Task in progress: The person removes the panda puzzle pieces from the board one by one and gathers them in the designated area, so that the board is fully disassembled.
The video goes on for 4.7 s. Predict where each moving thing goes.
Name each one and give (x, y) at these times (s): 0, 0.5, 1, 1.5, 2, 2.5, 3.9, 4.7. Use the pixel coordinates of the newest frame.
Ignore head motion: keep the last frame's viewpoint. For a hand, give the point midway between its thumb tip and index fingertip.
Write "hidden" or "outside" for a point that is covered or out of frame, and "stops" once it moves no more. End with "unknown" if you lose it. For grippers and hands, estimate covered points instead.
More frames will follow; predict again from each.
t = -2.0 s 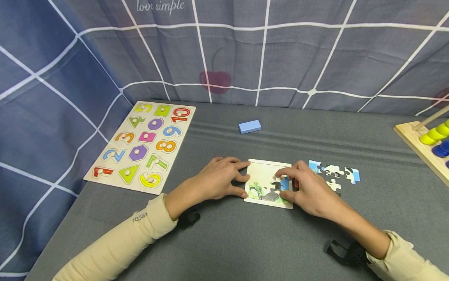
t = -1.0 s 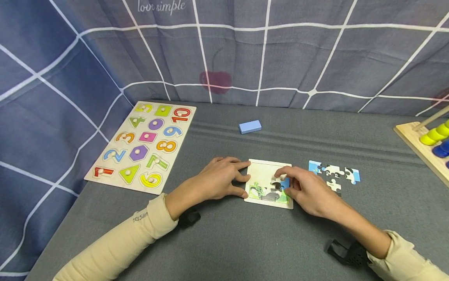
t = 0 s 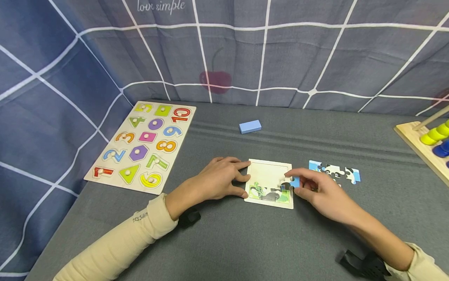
panda puzzle edge piece with blue sky and black fur: (290, 183) (312, 187) (344, 190) (358, 193) (356, 192) (356, 194) hidden (355, 195)
right hand: (288, 184) (309, 189) (344, 191) (360, 195) (357, 192) (356, 195) (305, 188) (255, 192)

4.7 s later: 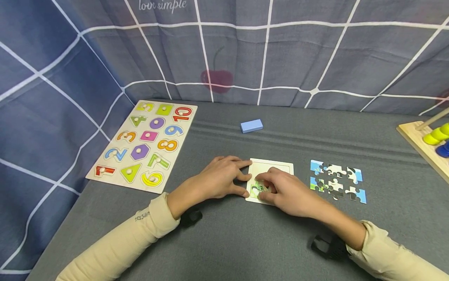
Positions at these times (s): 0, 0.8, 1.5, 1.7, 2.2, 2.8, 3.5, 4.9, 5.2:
green panda puzzle corner piece with bamboo leaves: (257, 189) (258, 189) (257, 190) (257, 190) (257, 192) (271, 192) (310, 198) (317, 201) (314, 199)
right hand: (257, 191) (257, 193) (258, 191) (258, 191) (259, 191) (273, 190) (313, 194) (317, 198) (305, 201)

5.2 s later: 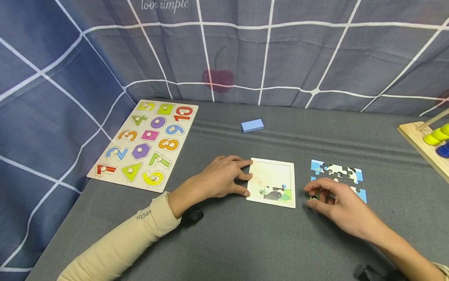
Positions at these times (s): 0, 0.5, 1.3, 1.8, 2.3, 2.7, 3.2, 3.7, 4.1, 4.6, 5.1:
panda puzzle edge piece with black fur and grass: (272, 194) (272, 194) (272, 194) (271, 195) (271, 195) (271, 195) (270, 195) (271, 194) (279, 195) (294, 200) (314, 201)
right hand: (305, 200) (275, 198) (274, 199) (274, 196) (274, 197) (275, 197) (274, 197) (276, 195) (284, 196) (300, 200) (320, 199)

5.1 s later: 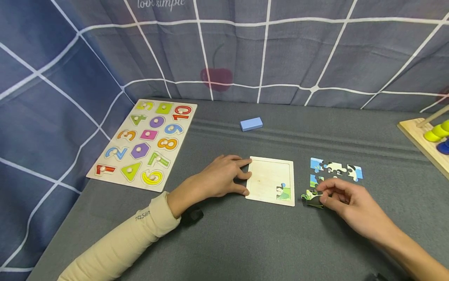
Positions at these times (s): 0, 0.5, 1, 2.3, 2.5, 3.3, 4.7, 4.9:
panda puzzle edge piece with black fur and grass: (313, 199) (334, 202) (335, 203) hidden hidden hidden hidden hidden
right hand: (319, 197) (341, 200) (342, 205) (308, 201) (297, 199) (282, 196) (288, 193) (287, 194)

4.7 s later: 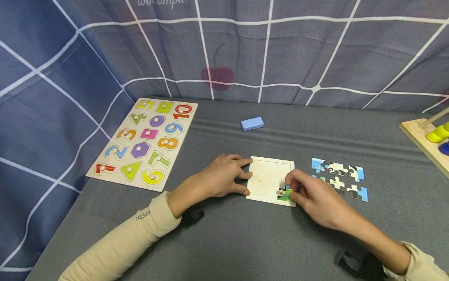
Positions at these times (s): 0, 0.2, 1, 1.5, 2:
green panda puzzle corner piece with blue tab: (284, 194) (286, 194) (328, 207) (362, 215) hidden
right hand: (289, 194) (289, 194) (332, 205) (366, 212) unknown

